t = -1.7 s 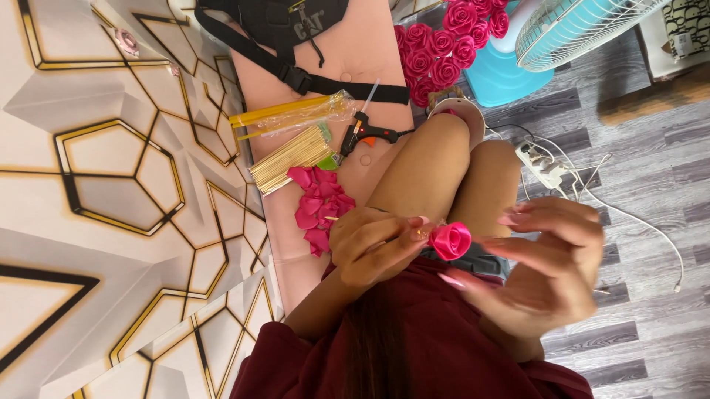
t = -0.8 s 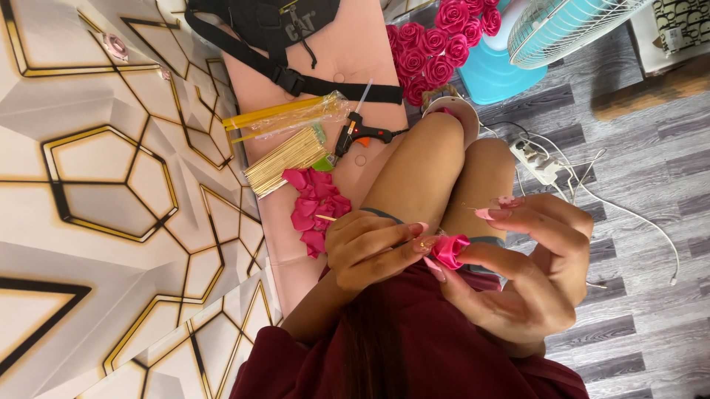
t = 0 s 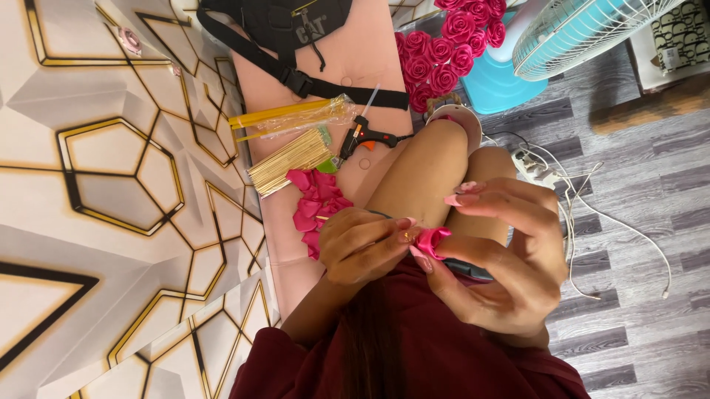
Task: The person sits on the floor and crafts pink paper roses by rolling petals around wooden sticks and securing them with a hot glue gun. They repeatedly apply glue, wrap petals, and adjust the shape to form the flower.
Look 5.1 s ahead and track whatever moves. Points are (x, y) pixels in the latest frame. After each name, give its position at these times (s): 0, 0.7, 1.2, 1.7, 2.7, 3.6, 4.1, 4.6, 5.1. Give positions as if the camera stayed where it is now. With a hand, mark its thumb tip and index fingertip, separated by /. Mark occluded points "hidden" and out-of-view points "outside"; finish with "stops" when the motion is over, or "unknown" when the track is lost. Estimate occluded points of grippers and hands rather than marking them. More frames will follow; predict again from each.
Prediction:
pink rose on a wooden stick: (430, 242) (374, 193) (372, 196) (382, 212) (381, 210) (378, 207) (379, 206) (384, 219) (389, 238)
left hand: (422, 230)/(405, 236) (367, 197)/(358, 196) (370, 196)/(356, 197) (382, 217)/(365, 211) (379, 214)/(364, 211) (374, 205)/(363, 209) (376, 205)/(366, 207) (371, 224)/(360, 216) (380, 233)/(371, 225)
right hand: (422, 242)/(434, 239) (361, 192)/(369, 199) (360, 196)/(370, 198) (364, 216)/(380, 212) (366, 213)/(375, 215) (365, 209)/(370, 211) (360, 204)/(369, 209) (427, 218)/(424, 207) (401, 253)/(399, 234)

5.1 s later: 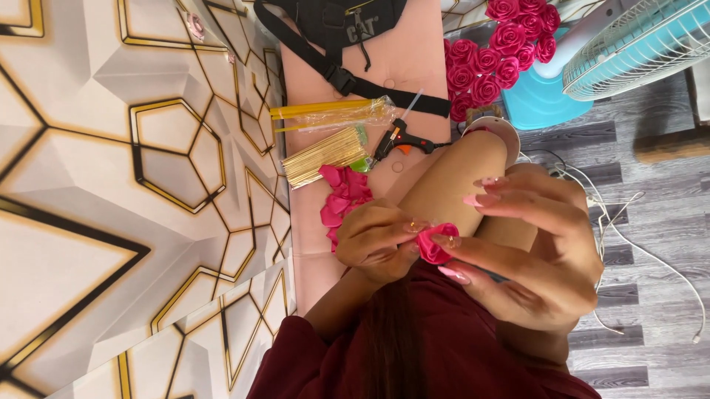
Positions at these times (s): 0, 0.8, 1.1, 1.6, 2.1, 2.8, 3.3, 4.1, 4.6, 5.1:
pink rose on a wooden stick: (436, 243) (436, 254) (443, 257) (449, 254) (472, 213) (464, 209) (499, 182) (459, 201) (446, 176) (334, 129)
left hand: (423, 237)/(415, 229) (421, 245)/(411, 236) (433, 242)/(419, 242) (435, 239)/(422, 244) (345, 172)/(336, 182) (434, 206)/(434, 194) (284, 157)/(280, 176) (431, 213)/(441, 209) (422, 200)/(431, 197) (348, 164)/(366, 168)
right hand: (452, 260)/(452, 241) (427, 269)/(473, 233) (418, 264)/(455, 255) (443, 255)/(458, 260) (475, 230)/(496, 220) (473, 220)/(483, 214) (513, 193)/(526, 182) (426, 218)/(432, 189) (444, 203)/(440, 161) (365, 196)/(373, 153)

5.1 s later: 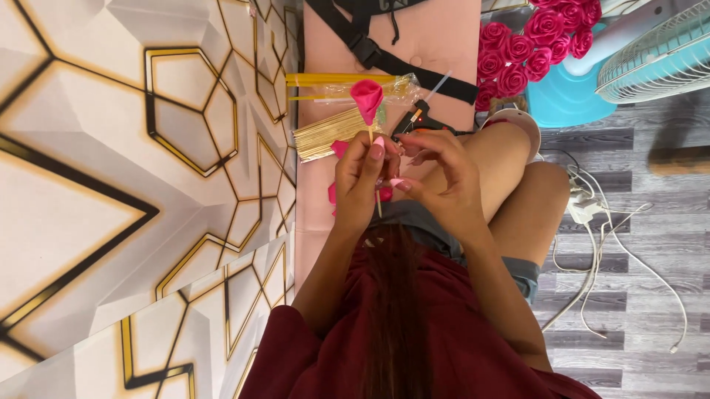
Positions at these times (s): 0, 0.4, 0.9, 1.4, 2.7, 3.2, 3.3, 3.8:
pink rose on a wooden stick: (367, 102) (370, 117) (240, 122) (286, 151) (342, 153) (382, 145) (391, 148) (362, 119)
loose pink petal: hidden hidden hidden hidden (372, 160) (391, 167) (395, 172) (396, 138)
left hand: (378, 142)/(395, 149) (390, 156)/(393, 141) (304, 164)/(299, 153) (340, 167)/(346, 171) (366, 169)/(362, 170) (384, 165)/(385, 173) (389, 168)/(390, 174) (380, 153)/(381, 152)
right hand: (391, 179)/(405, 134) (392, 166)/(395, 159) (609, 154)/(617, 144) (382, 174)/(383, 159) (382, 168)/(388, 165) (398, 167)/(407, 146) (408, 159)/(411, 129) (403, 144)/(407, 136)

